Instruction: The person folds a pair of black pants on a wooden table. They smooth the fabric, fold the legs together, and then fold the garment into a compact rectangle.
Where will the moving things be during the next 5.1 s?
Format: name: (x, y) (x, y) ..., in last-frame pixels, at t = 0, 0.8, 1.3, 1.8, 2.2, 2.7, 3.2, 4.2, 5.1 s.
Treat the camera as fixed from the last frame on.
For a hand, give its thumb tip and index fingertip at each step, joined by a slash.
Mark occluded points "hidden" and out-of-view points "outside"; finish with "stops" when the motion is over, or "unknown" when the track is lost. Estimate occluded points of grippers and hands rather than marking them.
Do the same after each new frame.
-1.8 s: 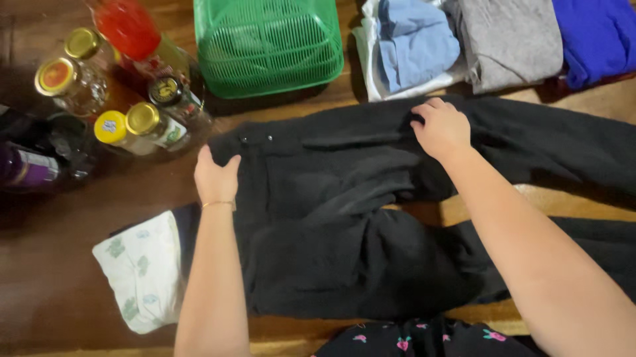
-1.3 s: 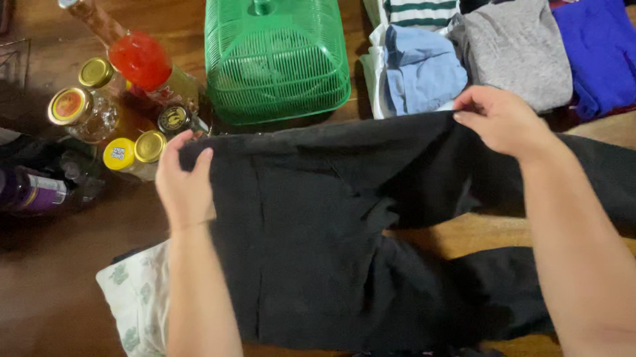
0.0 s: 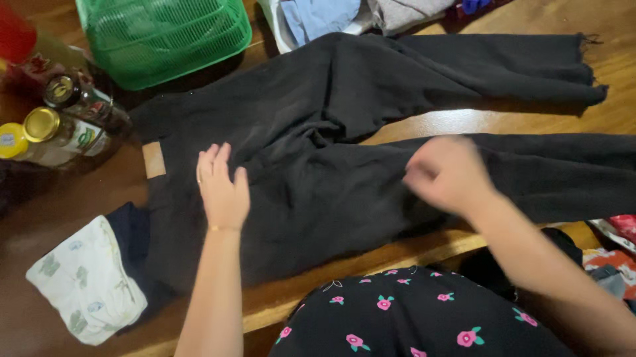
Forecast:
black pants: (343, 149) (365, 114) (346, 162) (354, 155) (366, 153) (377, 145) (360, 148) (352, 135) (337, 136)
left hand: (243, 169)/(231, 148) (233, 233)/(221, 190) (196, 243)/(194, 241) (219, 165)/(201, 146) (267, 196)/(238, 169) (317, 140)/(298, 112) (305, 107)/(292, 86) (211, 237)/(186, 226) (203, 247)/(180, 241)
right hand: (410, 180)/(416, 173) (399, 129)/(386, 100) (465, 134)/(433, 120) (391, 97)/(392, 76) (449, 132)/(462, 97) outside (426, 97)/(426, 72) (329, 184)/(328, 160) (283, 262)/(248, 235)

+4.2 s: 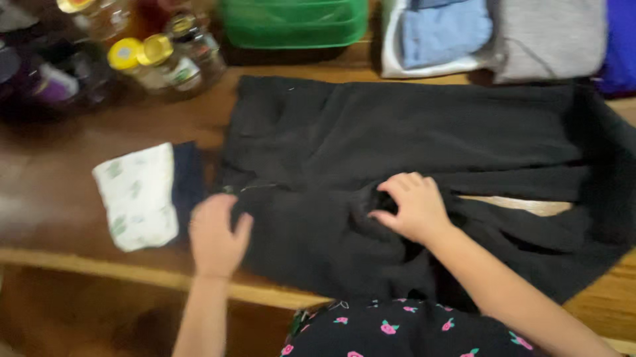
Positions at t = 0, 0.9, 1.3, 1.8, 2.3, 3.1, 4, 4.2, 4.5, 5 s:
black pants: (417, 178) (402, 173) (391, 171) (382, 168) (381, 168) (376, 166) (372, 167) (371, 168) (368, 166) (361, 173)
crumpled white paper scrap: hidden hidden hidden hidden hidden (243, 210) (225, 211) (227, 212) (214, 222) (110, 236)
left hand: (246, 215)/(229, 196) (234, 219)/(217, 205) (239, 224)/(223, 202) (241, 221)/(222, 195) (246, 224)/(232, 199) (243, 226)/(233, 193) (264, 215)/(254, 193) (255, 220)/(249, 193) (248, 224)/(237, 227) (161, 231)/(149, 232)
right hand: (373, 214)/(382, 191) (300, 267)/(279, 228) (270, 263)/(276, 242) (275, 241)/(274, 229) (288, 231)/(292, 227) (279, 200)/(281, 199) (278, 201)/(272, 190) (273, 211)/(268, 197) (275, 205)/(269, 191) (268, 206)/(266, 198)

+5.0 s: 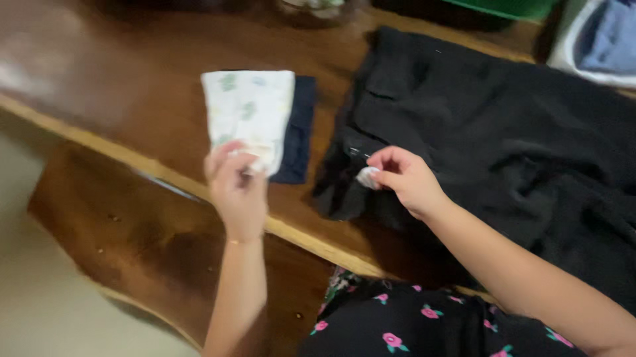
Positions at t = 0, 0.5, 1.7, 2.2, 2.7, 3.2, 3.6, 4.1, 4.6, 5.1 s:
black pants: (502, 174) (493, 162) (570, 218) (570, 214) (579, 211) (583, 199) (601, 200) (613, 219) (618, 235) (617, 231)
crumpled white paper scrap: (255, 157) (191, 139) (203, 158) stops
left hand: (265, 166)/(256, 163) (198, 147)/(186, 134) (544, 246)/(567, 237) outside outside outside outside outside outside (617, 276)/(623, 266)
right hand: (372, 175)/(372, 166) (387, 169)/(385, 163) outside outside outside outside outside outside outside outside

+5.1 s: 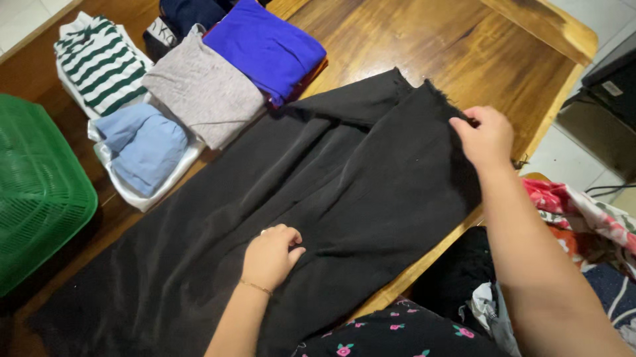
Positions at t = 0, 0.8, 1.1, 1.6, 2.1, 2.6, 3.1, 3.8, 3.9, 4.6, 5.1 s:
black pants: (278, 223) (276, 224) (265, 225) (264, 211) (259, 209) (258, 232) (247, 236) (238, 259) (238, 259) (229, 265) (239, 252)
left hand: (302, 252)/(296, 244) (308, 253)/(299, 246) (266, 230)/(259, 226) (274, 208)/(263, 208) (281, 208)/(270, 209) (226, 267)/(219, 263) (205, 263)/(202, 252) outside outside outside outside
right hand: (451, 119)/(461, 115) (505, 86)/(498, 90) (473, 69)/(474, 71) (468, 140)/(481, 130) (361, 198)/(360, 177) (377, 174)/(384, 140) (320, 233)/(309, 209) (270, 292)/(259, 253) (266, 293)/(255, 254) outside outside

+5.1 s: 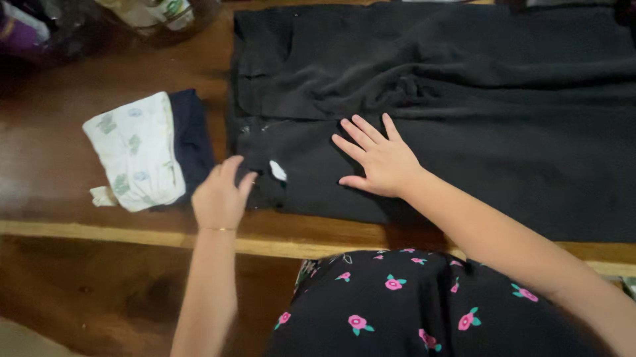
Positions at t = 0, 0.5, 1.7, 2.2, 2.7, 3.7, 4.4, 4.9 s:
black pants: (447, 109) (447, 109) (487, 107) (494, 93) (490, 102) (539, 108) (588, 88) (565, 89)
left hand: (254, 172)/(239, 156) (405, 167)/(401, 130) (483, 22)/(474, 26) (492, 137)/(507, 98) (503, 112)/(491, 100) outside outside outside
right hand: (344, 183)/(339, 137) (502, 165)/(529, 125) outside (629, 156)/outside outside outside outside outside

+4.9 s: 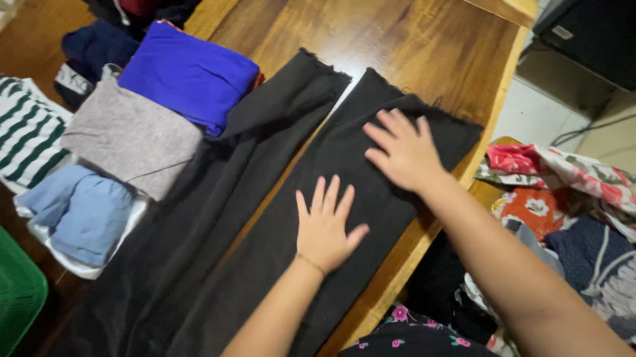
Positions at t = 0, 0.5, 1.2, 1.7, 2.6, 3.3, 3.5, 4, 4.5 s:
black pants: (248, 233) (237, 249) (237, 249) (237, 249) (252, 238) (247, 253) (247, 253) (252, 249) (255, 239)
left hand: (368, 228)/(351, 185) (295, 226)/(277, 197) (310, 259)/(293, 231) (282, 281)/(252, 256) (247, 231)/(251, 234) (285, 233)/(276, 233) (278, 227)/(276, 225) (253, 240)/(241, 232) (223, 267)/(213, 266)
right hand: (369, 157)/(369, 128) (350, 193)/(354, 155) (324, 217)/(319, 183) (332, 182)/(334, 141) (296, 273)/(282, 243) (297, 263)/(291, 240) (298, 265)/(290, 241) (303, 264)/(293, 229) (303, 215)/(297, 184)

